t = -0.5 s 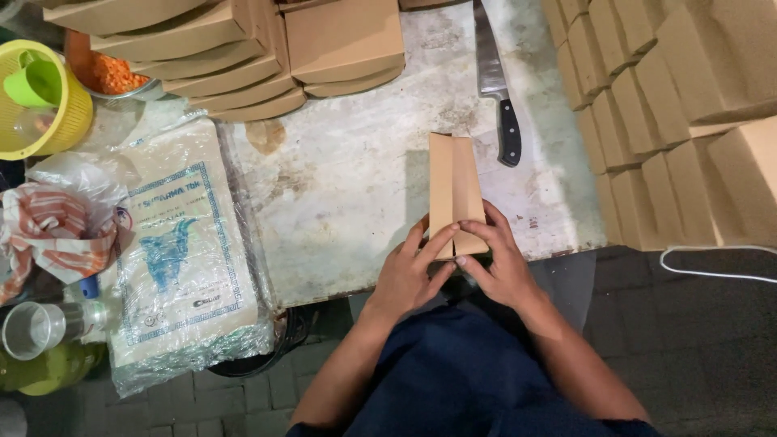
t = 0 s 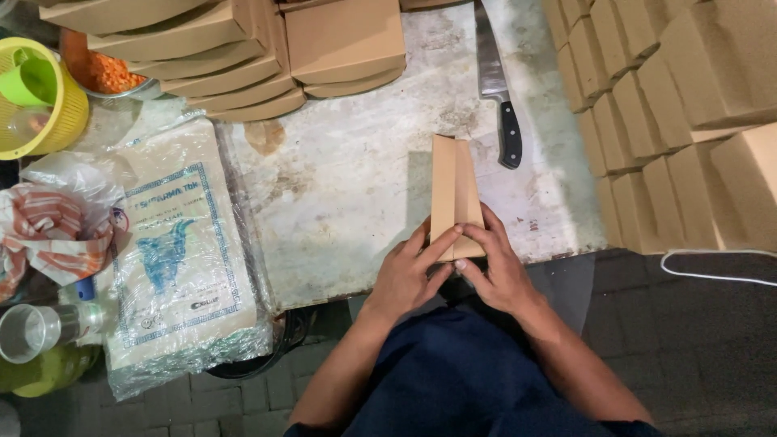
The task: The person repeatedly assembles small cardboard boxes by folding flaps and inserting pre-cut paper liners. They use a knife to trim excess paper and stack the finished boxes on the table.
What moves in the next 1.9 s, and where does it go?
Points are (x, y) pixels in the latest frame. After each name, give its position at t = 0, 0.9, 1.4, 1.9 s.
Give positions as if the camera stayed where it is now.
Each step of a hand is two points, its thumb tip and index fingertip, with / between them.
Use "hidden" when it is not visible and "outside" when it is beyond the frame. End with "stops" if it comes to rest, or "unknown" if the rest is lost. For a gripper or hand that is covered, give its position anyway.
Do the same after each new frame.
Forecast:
small brown cardboard box: (458, 197) (439, 192) (548, 180) outside
left hand: (453, 265)/(462, 230) (462, 257)/(420, 203) (491, 242)/(485, 206) outside
right hand: (460, 260)/(461, 225) (454, 298)/(463, 224) (487, 259)/(495, 217) (465, 257)/(465, 240)

